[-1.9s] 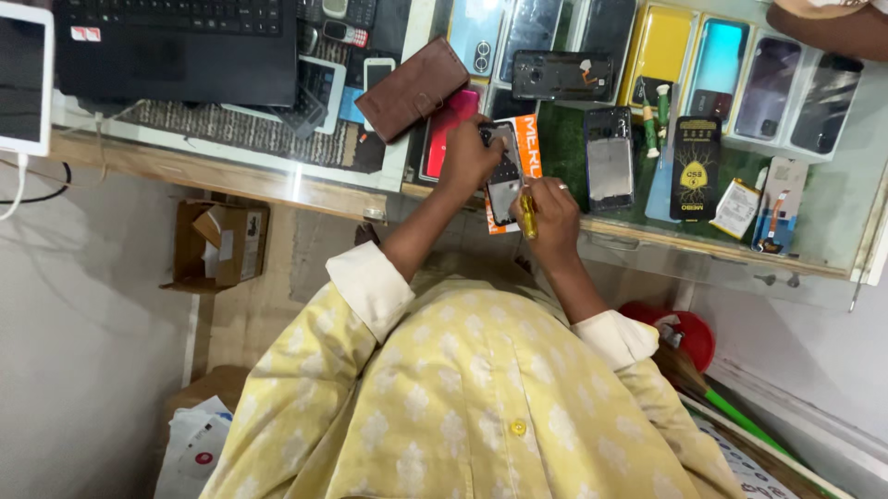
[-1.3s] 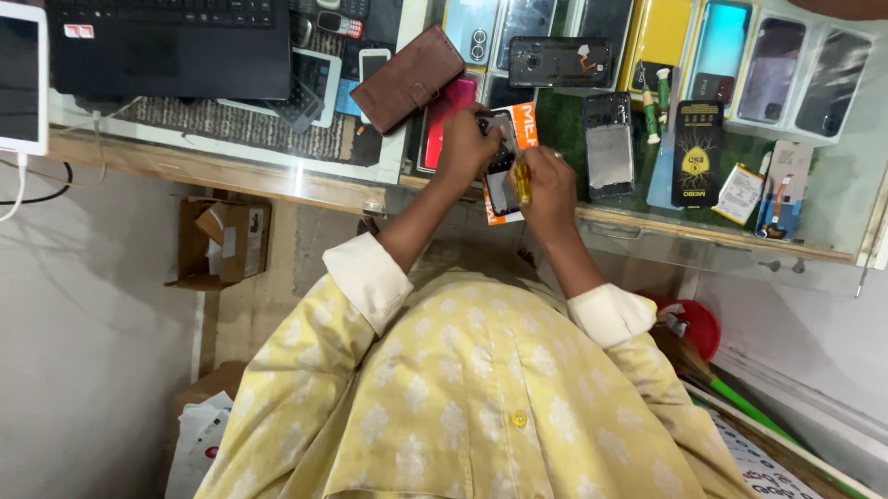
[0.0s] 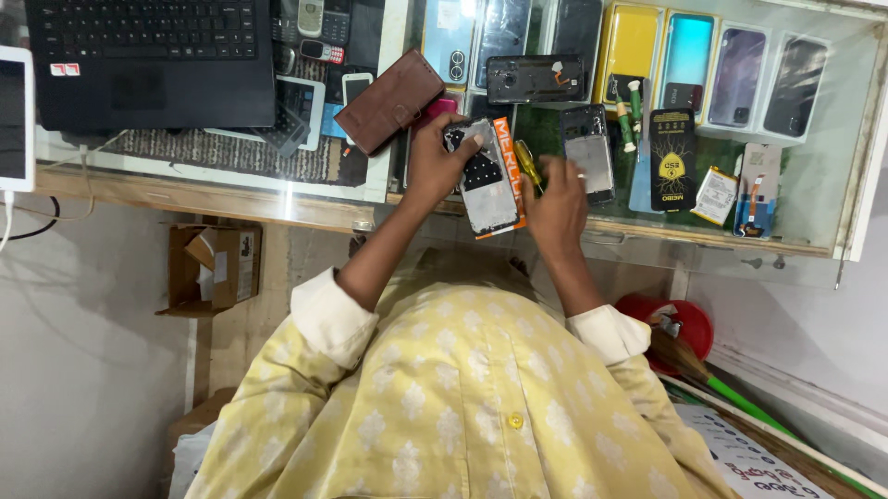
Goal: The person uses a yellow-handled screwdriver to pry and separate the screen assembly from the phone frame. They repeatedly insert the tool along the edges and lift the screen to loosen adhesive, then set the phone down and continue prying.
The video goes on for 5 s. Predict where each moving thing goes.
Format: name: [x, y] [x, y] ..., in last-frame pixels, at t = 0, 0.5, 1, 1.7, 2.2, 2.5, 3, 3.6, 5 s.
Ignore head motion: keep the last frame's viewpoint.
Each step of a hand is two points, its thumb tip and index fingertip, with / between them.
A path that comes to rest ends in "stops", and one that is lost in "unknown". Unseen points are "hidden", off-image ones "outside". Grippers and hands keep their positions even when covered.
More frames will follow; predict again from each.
black and silver phone frame: [481, 176] [498, 214] [501, 205] [482, 175] [456, 217] [458, 240] [460, 244] [448, 244] [440, 268]
left hand: [481, 139]/[472, 125] [497, 165]/[487, 150] [504, 156]/[489, 136] [484, 126]/[472, 101] [446, 165]/[436, 149] [448, 187]/[439, 173] [447, 194]/[437, 181] [433, 202]/[421, 187] [428, 217]/[415, 199]
right hand: [527, 178]/[544, 162] [527, 188]/[526, 198] [529, 160]/[530, 170] [499, 131]/[519, 130] [544, 152]/[532, 156] [533, 223]/[522, 210] [497, 226]/[511, 243] [490, 228]/[502, 246] [527, 227]/[518, 228]

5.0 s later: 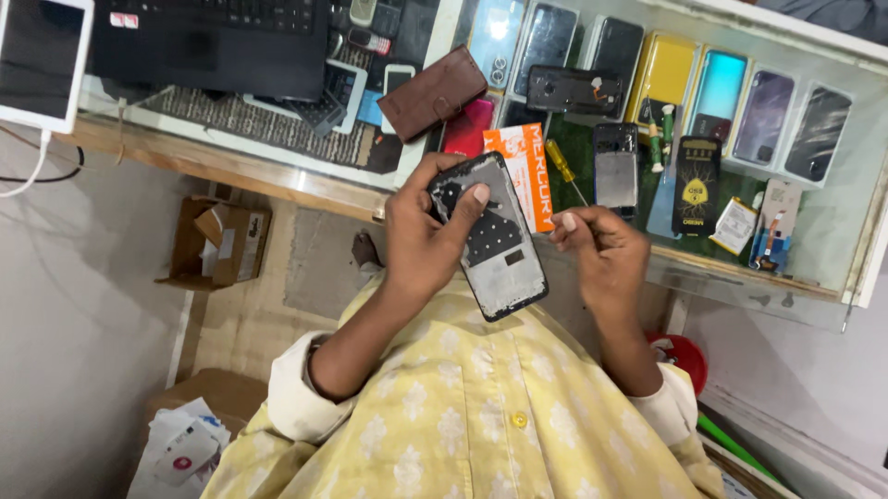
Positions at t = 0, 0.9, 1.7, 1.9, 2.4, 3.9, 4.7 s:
black and silver phone frame: [488, 237] [488, 227] [497, 221] [499, 224] [495, 229] [516, 275] [519, 264]
left hand: [485, 185]/[473, 167] [483, 181]/[469, 163] [493, 180]/[479, 163] [500, 181]/[486, 166] [489, 191]/[477, 174] [525, 227]/[516, 213] [527, 214]/[516, 200]
right hand: [568, 217]/[558, 217] [535, 216]/[531, 223] [559, 196]/[551, 200] [528, 210]/[531, 216] [540, 230]/[549, 228] [549, 199]/[551, 216] [550, 212]/[559, 212]

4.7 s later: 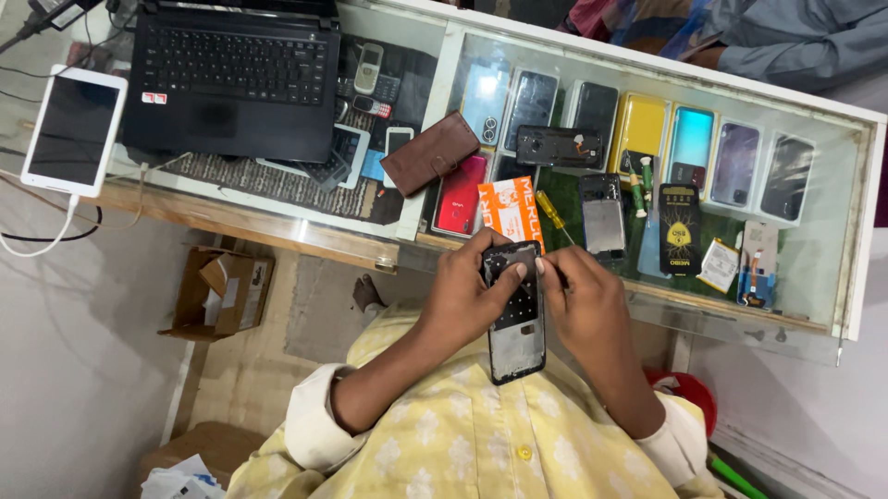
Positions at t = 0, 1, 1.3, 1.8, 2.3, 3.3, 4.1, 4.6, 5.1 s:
black and silver phone frame: [515, 312] [521, 281] [525, 289] [524, 312] [527, 316] [522, 324] [525, 327] stops
left hand: [520, 267]/[509, 254] [524, 237]/[510, 220] [532, 247]/[523, 232] [535, 270]/[528, 254] [535, 275]/[527, 257] [537, 282]/[532, 271] [543, 285]/[537, 275] stops
right hand: [540, 264]/[549, 264] [547, 228]/[553, 245] [553, 226]/[550, 219] [559, 262]/[558, 244] [562, 255]/[566, 255] [559, 261]/[558, 259] [558, 261]/[564, 265] [559, 258]/[564, 260] [568, 260]/[567, 258]

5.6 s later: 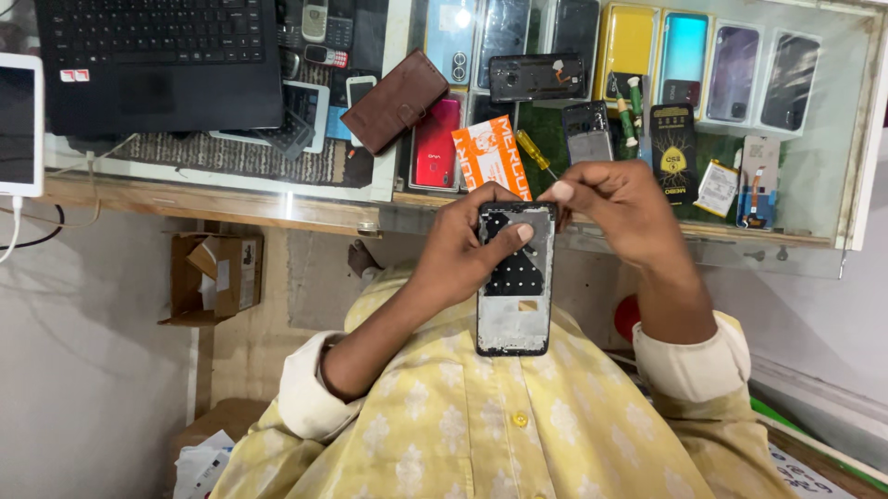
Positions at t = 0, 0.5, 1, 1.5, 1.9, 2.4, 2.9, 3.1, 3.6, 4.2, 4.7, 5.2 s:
black and silver phone frame: [515, 279] [506, 277] [486, 278] [492, 282] [495, 271] [583, 268] [532, 243] [490, 221] [424, 220] [460, 208] [476, 192] [473, 193]
yellow-handled screwdriver: [538, 158] [538, 158] [538, 158] [538, 158] [538, 158] [538, 158] [538, 158] [534, 151] [540, 176] [577, 176] [569, 181] [561, 186]
left hand: [527, 230]/[519, 218] [520, 226]/[514, 214] [506, 232]/[501, 222] [511, 236]/[511, 223] [515, 223]/[509, 213] [589, 227]/[583, 216] [530, 200]/[523, 192] [488, 181]/[483, 174] [425, 180]/[425, 180] [470, 177]/[468, 166] [486, 163]/[481, 156] [483, 162]/[481, 159]
right hand: [561, 189]/[551, 199] [584, 155]/[581, 193] [520, 204]/[515, 199] [530, 212]/[526, 206] [530, 205]/[529, 194] [595, 204]/[608, 198] [597, 144]/[610, 160] [540, 155]/[550, 131] [516, 169]/[527, 152] [547, 152]/[546, 161] [844, 311]/[775, 335] outside/[827, 334]

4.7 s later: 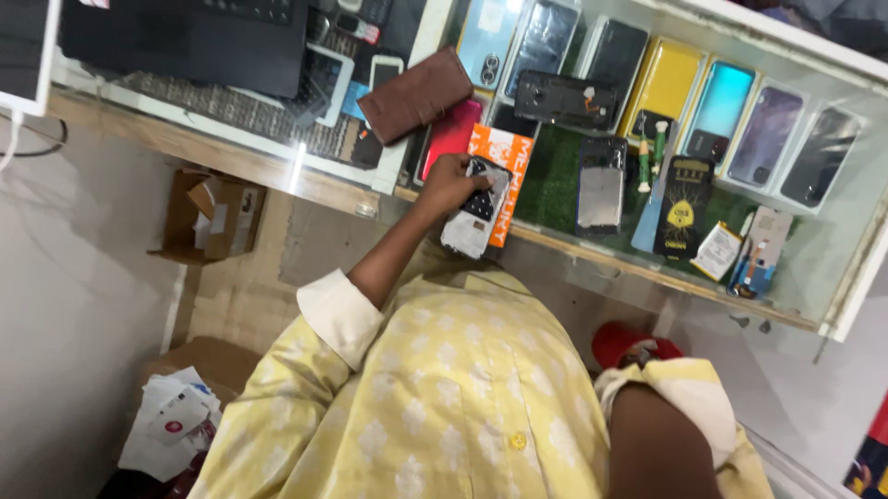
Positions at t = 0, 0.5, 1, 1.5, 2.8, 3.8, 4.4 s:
yellow-handled screwdriver: [572, 214] [563, 217] [555, 220] [536, 218] stops
right hand: [769, 487]/[699, 487] [858, 463]/[758, 479] [545, 210]/[546, 190] [521, 201]/[527, 195] [519, 197]/[527, 201] stops

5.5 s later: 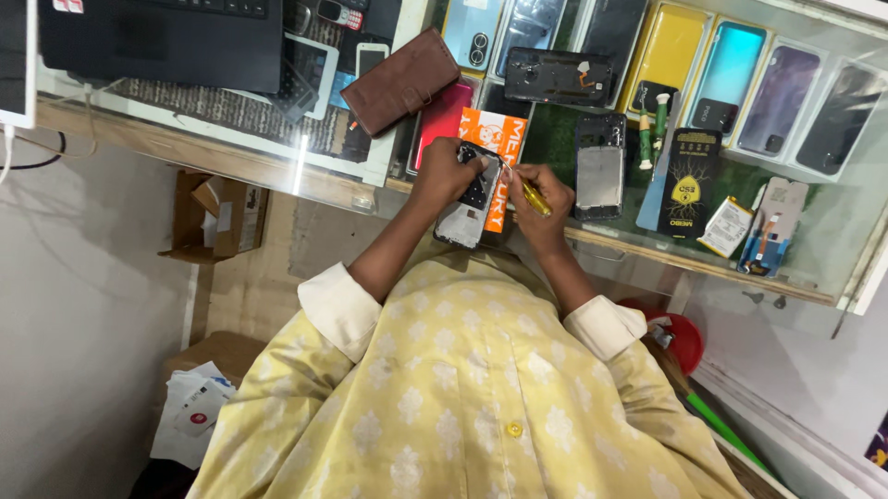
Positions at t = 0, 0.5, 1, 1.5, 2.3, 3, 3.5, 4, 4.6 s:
black and silver phone frame: [468, 195] [468, 194] [469, 196] [469, 196] [469, 195] [469, 198] [454, 226] [444, 219] [454, 231]
yellow-handled screwdriver: [530, 194] [535, 189] [536, 189] [538, 194] [533, 192] [547, 158] hidden hidden hidden
left hand: [486, 162]/[470, 160] [488, 160]/[474, 157] [492, 163]/[479, 157] [495, 162]/[476, 155] [492, 163]/[476, 160] [487, 159]/[485, 153] [484, 165]/[490, 155] [469, 156]/[461, 157] [483, 167]/[480, 163]
right hand: [513, 172]/[517, 176] [519, 171]/[520, 175] [518, 173]/[521, 177] [519, 174]/[525, 178] [513, 176]/[520, 175] [532, 169]/[553, 185] [542, 145]/[518, 135] [499, 138]/[505, 144] [505, 144]/[512, 152]

